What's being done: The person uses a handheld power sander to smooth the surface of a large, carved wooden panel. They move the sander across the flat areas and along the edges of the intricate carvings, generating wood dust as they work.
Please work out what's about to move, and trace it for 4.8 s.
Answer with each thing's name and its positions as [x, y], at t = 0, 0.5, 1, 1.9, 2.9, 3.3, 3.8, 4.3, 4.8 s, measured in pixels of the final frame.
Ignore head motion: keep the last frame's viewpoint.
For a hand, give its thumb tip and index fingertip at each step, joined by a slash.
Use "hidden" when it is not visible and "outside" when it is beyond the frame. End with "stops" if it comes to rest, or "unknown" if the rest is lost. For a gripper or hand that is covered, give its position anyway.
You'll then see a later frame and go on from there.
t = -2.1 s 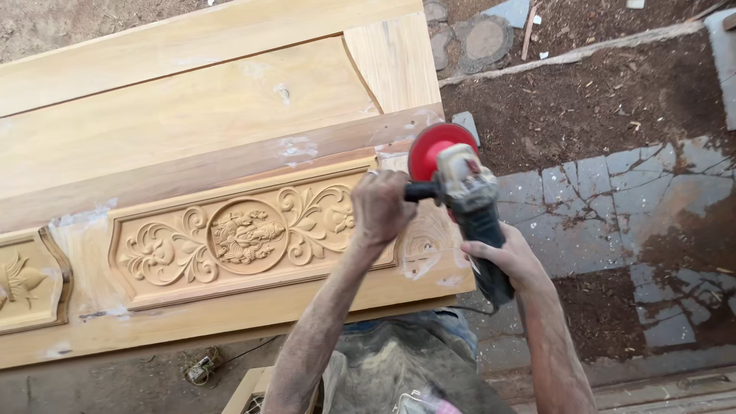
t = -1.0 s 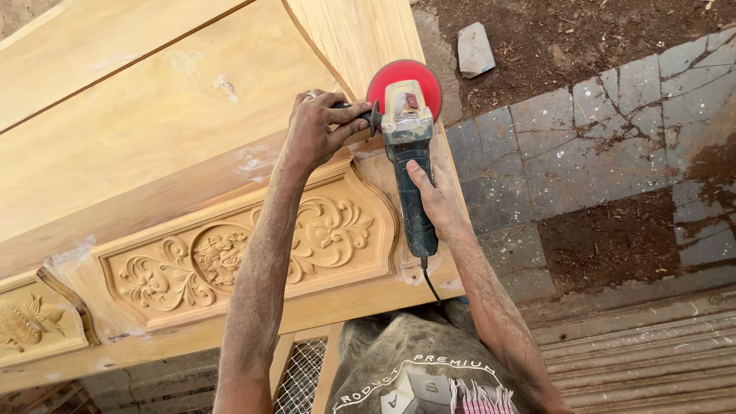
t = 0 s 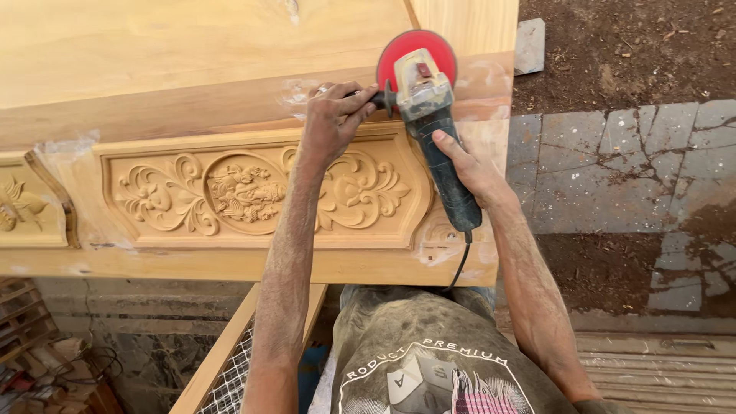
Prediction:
handheld power sander with red disc: [428, 115] [507, 135] [508, 138] [687, 345] outside outside outside outside outside
left hand: [374, 110]/[376, 89] [455, 114]/[463, 97] [460, 125]/[465, 106] [696, 375]/[691, 366] [471, 275]/[427, 253] [475, 269]/[431, 249] [476, 267]/[430, 251] [595, 358]/[559, 329] [495, 307]/[509, 330]
right hand: [438, 134]/[432, 147] [514, 156]/[498, 172] [519, 163]/[502, 174] [643, 356]/[674, 337] [734, 363]/[730, 337] outside outside outside outside

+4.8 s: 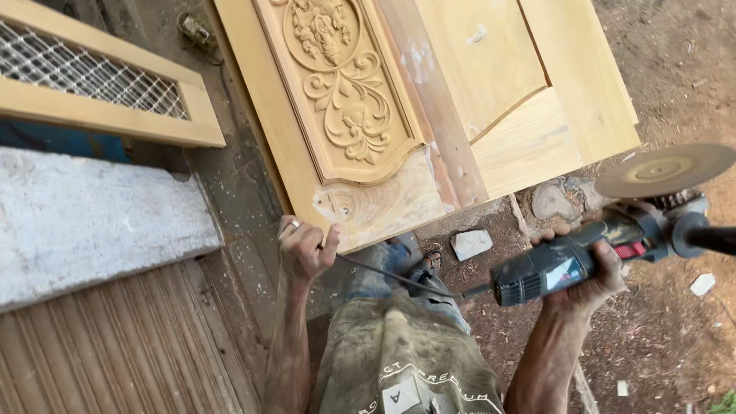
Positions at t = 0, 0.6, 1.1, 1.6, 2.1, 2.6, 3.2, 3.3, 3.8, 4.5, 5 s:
handheld power sander with red disc: [615, 241] [542, 118] [542, 96] [507, 146] [491, 155] [491, 158] [501, 172] [497, 173] [488, 187] [475, 199] [473, 194]
left hand: [333, 227]/[316, 247] [528, 208]/[492, 174] [562, 178]/[526, 164] [545, 220]/[516, 207] [537, 214]/[510, 203] [537, 211]/[509, 201] [541, 231]/[513, 219] [539, 233]/[512, 221] [532, 243]/[503, 229] [523, 253]/[491, 232] [524, 247]/[492, 228]
right hand: [601, 244]/[585, 222] [534, 125]/[520, 126] [545, 98]/[539, 96] [492, 176]/[498, 171] [473, 177]/[481, 169] [472, 177]/[481, 170] [484, 195]/[494, 191] [480, 195]/[488, 191] [470, 208]/[480, 201] [458, 221]/[470, 215] [459, 218]/[471, 213]

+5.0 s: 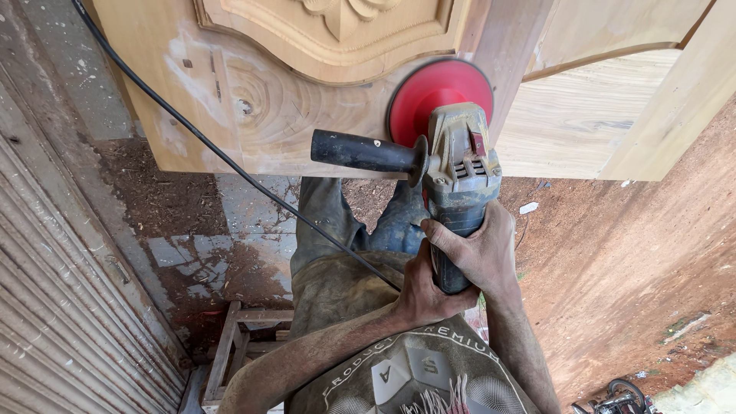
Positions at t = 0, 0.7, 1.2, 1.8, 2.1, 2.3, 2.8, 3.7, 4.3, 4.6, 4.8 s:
handheld power sander with red disc: [461, 182] [455, 222] [325, 232] [240, 206] [229, 164] [229, 165] [259, 185] [377, 234] [307, 251] [303, 230] [307, 205]
left hand: [478, 291]/[452, 235] [466, 334]/[442, 280] [355, 349]/[337, 283] [291, 326]/[275, 267] [281, 294]/[264, 238] [279, 294]/[262, 238] [291, 309]/[280, 251] [352, 333]/[344, 286] [344, 350]/[324, 288] [351, 336]/[337, 277] [351, 327]/[346, 288]
right hand: [425, 226]/[443, 213] [422, 266]/[432, 245] [293, 291]/[314, 258] [210, 269]/[243, 230] [193, 228]/[231, 193] [190, 229]/[226, 194] [215, 244]/[252, 211] [328, 272]/[348, 257] [288, 291]/[308, 257] [283, 281]/[309, 235] [286, 274]/[307, 236]

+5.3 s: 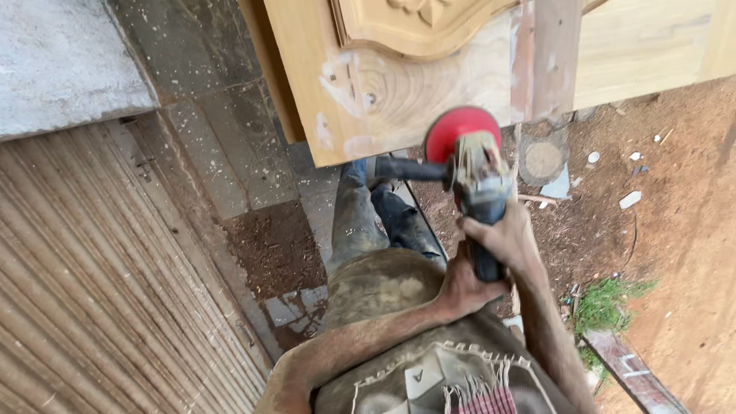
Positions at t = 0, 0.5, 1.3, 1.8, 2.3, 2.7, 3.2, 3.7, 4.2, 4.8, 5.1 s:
handheld power sander with red disc: [481, 190] [463, 174] [462, 179] [412, 183] [490, 161] [460, 172] [477, 171] [454, 172] [464, 168] [444, 164] [384, 162]
left hand: [508, 282]/[484, 237] [497, 275]/[470, 230] [499, 275]/[476, 229] [470, 273]/[447, 232] [537, 260]/[501, 214] [541, 253]/[505, 214] [544, 256]/[509, 220] [526, 254]/[492, 217] [528, 258]/[491, 218] [472, 263]/[449, 228] [438, 255]/[406, 213]
right hand: [460, 221]/[467, 201] [456, 213]/[469, 189] [459, 215]/[471, 193] [413, 222]/[428, 193] [473, 205]/[485, 173] [455, 215]/[461, 175] [468, 211]/[476, 179] [450, 212]/[463, 179] [450, 210]/[461, 176] [421, 208]/[429, 191] [371, 201]/[387, 177]

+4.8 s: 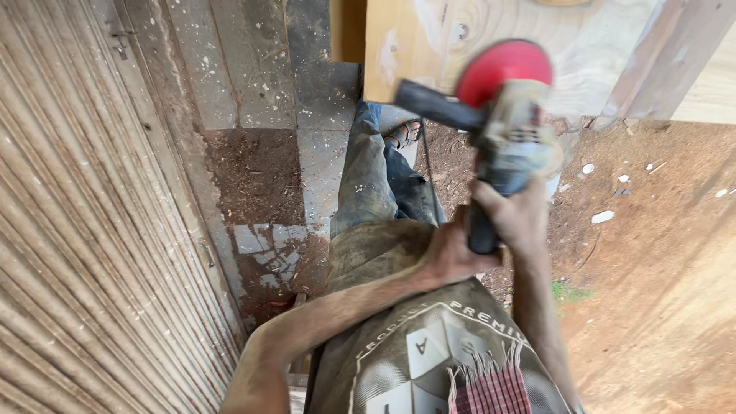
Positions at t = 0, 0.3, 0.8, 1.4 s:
handheld power sander with red disc: [509, 144] [450, 122] [407, 219] [514, 163]
left hand: [500, 258]/[481, 214] [476, 243]/[449, 186] [481, 272]/[462, 230] [557, 268]/[539, 228]
right hand: [476, 187]/[486, 170] [429, 165]/[449, 142] [411, 248]/[430, 194] [505, 204]/[527, 168]

